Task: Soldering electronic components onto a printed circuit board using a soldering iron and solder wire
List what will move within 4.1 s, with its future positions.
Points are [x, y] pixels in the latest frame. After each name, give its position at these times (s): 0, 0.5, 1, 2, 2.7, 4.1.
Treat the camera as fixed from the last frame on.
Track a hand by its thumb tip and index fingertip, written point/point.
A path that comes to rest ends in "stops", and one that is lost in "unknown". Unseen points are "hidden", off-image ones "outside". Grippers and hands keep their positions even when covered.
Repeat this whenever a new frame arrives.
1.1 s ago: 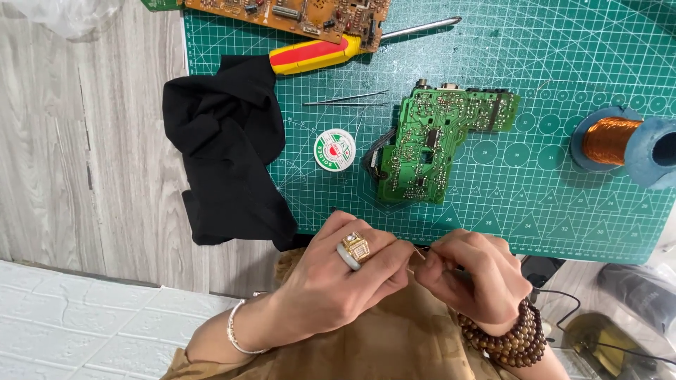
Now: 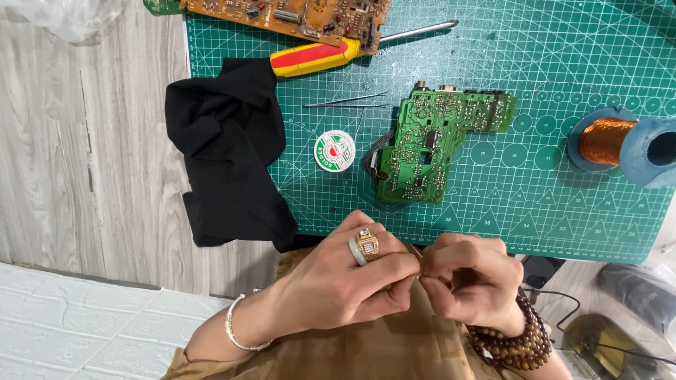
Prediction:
short thin piece of wire: [419, 266] [428, 273] [422, 280] [422, 263] [418, 276] [439, 250]
left hand: [410, 275]/[417, 270] [422, 283]/[423, 267] [412, 285]/[413, 281] [409, 279]/[410, 270] [397, 273]/[395, 267] [424, 250]/[429, 244]
right hand: [423, 284]/[437, 277] [437, 282]/[449, 276] [426, 290]/[424, 280] [423, 270]/[422, 273] [441, 274]/[447, 272] [439, 251]/[454, 248]

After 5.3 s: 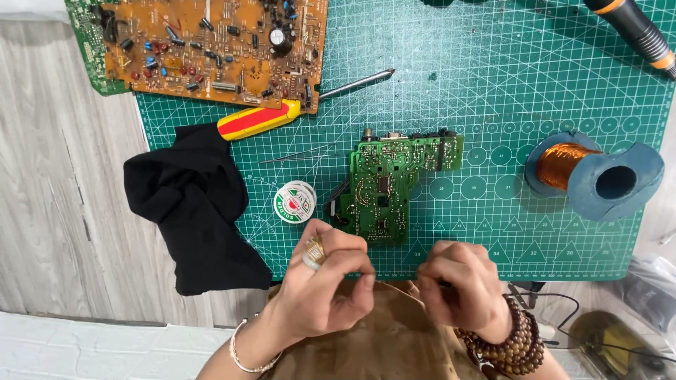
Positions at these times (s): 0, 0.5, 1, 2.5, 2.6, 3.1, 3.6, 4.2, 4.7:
short thin piece of wire: [396, 280] [405, 292] [399, 295] [397, 317] [397, 320] [397, 310] [398, 304] [410, 310] [360, 265]
left hand: [370, 273]/[370, 268] [390, 294]/[388, 291] [371, 298]/[377, 302] [365, 303]/[377, 313] [367, 304]/[379, 314] [374, 310]/[376, 314] [380, 310]/[377, 315] [395, 317]/[394, 319] [340, 268]/[342, 269]
right hand: [420, 267]/[426, 268] [419, 283]/[423, 288] [417, 299]/[420, 293] [419, 320]/[421, 306] [409, 319]/[415, 313] [411, 316]/[417, 300] [420, 293]/[418, 297] [426, 293]/[427, 299] [537, 201]/outside

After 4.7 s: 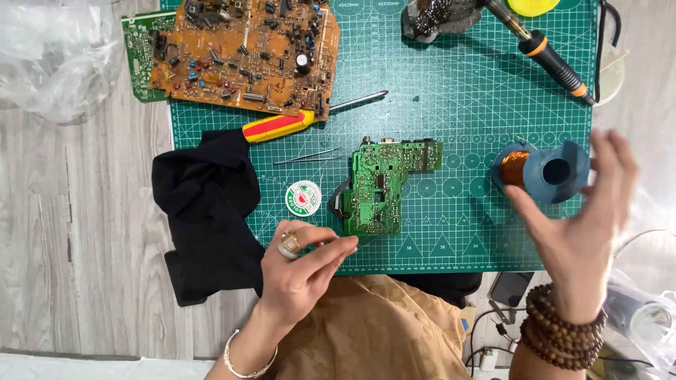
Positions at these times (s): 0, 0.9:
blue spool of copper wire: [537, 171] outside
short thin piece of wire: [370, 240] [317, 218]
left hand: [351, 247]/[356, 241] [311, 225]/[310, 215]
right hand: [504, 183]/[593, 132] [397, 9]/outside

